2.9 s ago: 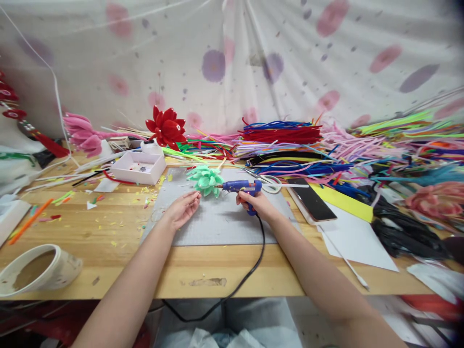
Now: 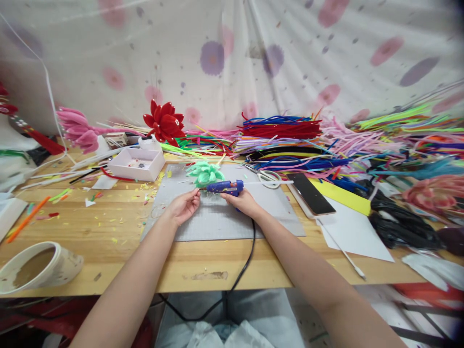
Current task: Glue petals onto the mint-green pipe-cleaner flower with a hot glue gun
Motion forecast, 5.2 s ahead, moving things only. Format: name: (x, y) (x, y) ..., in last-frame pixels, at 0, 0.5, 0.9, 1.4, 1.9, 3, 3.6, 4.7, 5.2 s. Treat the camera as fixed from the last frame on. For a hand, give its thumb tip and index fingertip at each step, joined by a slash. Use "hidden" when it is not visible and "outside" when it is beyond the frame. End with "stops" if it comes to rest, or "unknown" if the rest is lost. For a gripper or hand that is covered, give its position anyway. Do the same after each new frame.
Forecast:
blue hot glue gun: (228, 188) (228, 187) (231, 186) (232, 185) hidden (252, 178) stops
left hand: (198, 192)/(197, 190) (198, 192)/(198, 190) (197, 192)/(198, 190) (204, 196)/(204, 195) (183, 184)/(181, 184) (179, 187)/(180, 183) stops

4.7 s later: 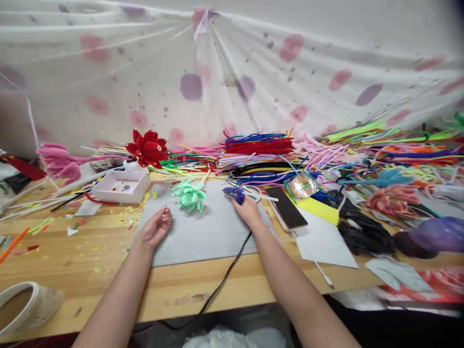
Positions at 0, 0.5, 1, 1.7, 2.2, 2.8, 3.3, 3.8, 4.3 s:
left hand: (164, 211)/(165, 207) (165, 210)/(166, 207) (166, 211)/(166, 208) (173, 200)/(172, 199) (180, 192)/(177, 197) (178, 190)/(175, 198) (175, 192)/(178, 194) stops
right hand: (234, 200)/(238, 198) (235, 199)/(241, 193) (240, 209)/(247, 201) (188, 184)/(184, 183) (185, 188)/(179, 186) stops

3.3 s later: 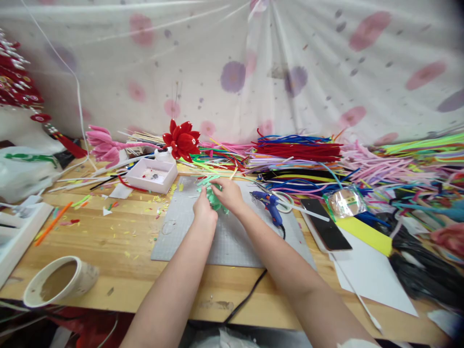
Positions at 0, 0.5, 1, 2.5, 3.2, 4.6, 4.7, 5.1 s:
left hand: (204, 187)/(207, 191) (204, 187)/(208, 189) (205, 186)/(208, 188) (198, 185)/(208, 188) (207, 185)/(208, 187) (159, 200)/(162, 201) (155, 198)/(161, 200) (161, 195)/(163, 194)
right hand: (212, 186)/(208, 183) (211, 187)/(207, 183) (211, 186)/(207, 183) (211, 186)/(208, 183) (211, 187)/(207, 183) (247, 208)/(243, 203) (248, 208)/(244, 203) (246, 209)/(243, 209)

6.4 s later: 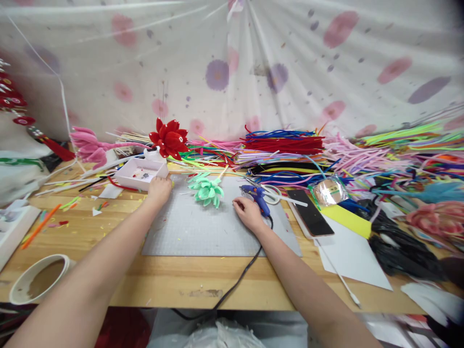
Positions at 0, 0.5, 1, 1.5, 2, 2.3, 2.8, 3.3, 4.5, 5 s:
blue hot glue gun: (257, 194) (257, 194) (256, 195) (265, 187) (232, 199) stops
left hand: (167, 185)/(168, 185) (170, 185)/(171, 183) (186, 194)/(185, 192) (185, 194)/(185, 193) (192, 196)/(195, 198) stops
right hand: (235, 203)/(232, 204) (236, 204)/(233, 204) (261, 212)/(269, 219) (254, 191)/(255, 192) (223, 206)/(225, 211) stops

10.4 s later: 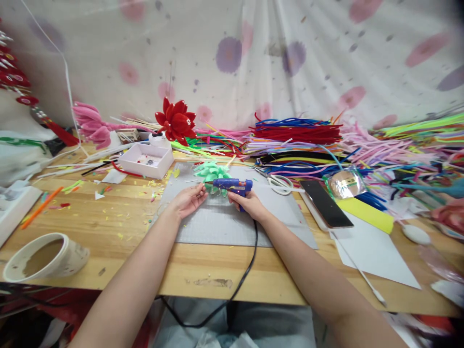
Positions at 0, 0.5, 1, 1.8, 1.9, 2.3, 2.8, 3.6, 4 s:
blue hot glue gun: (236, 186) (276, 164) (259, 180) stops
left hand: (203, 185)/(204, 186) (197, 183)/(199, 182) (192, 180)/(193, 180) (195, 180)/(195, 180) (194, 180)/(195, 180) (194, 177)/(193, 179) (197, 176)/(196, 180) (198, 176)/(199, 178) (198, 176)/(200, 178)
right hand: (228, 193)/(232, 201) (273, 169)/(268, 176) (254, 186)/(259, 185) (207, 174)/(201, 160) (207, 172)/(201, 161) (202, 169)/(201, 164) stops

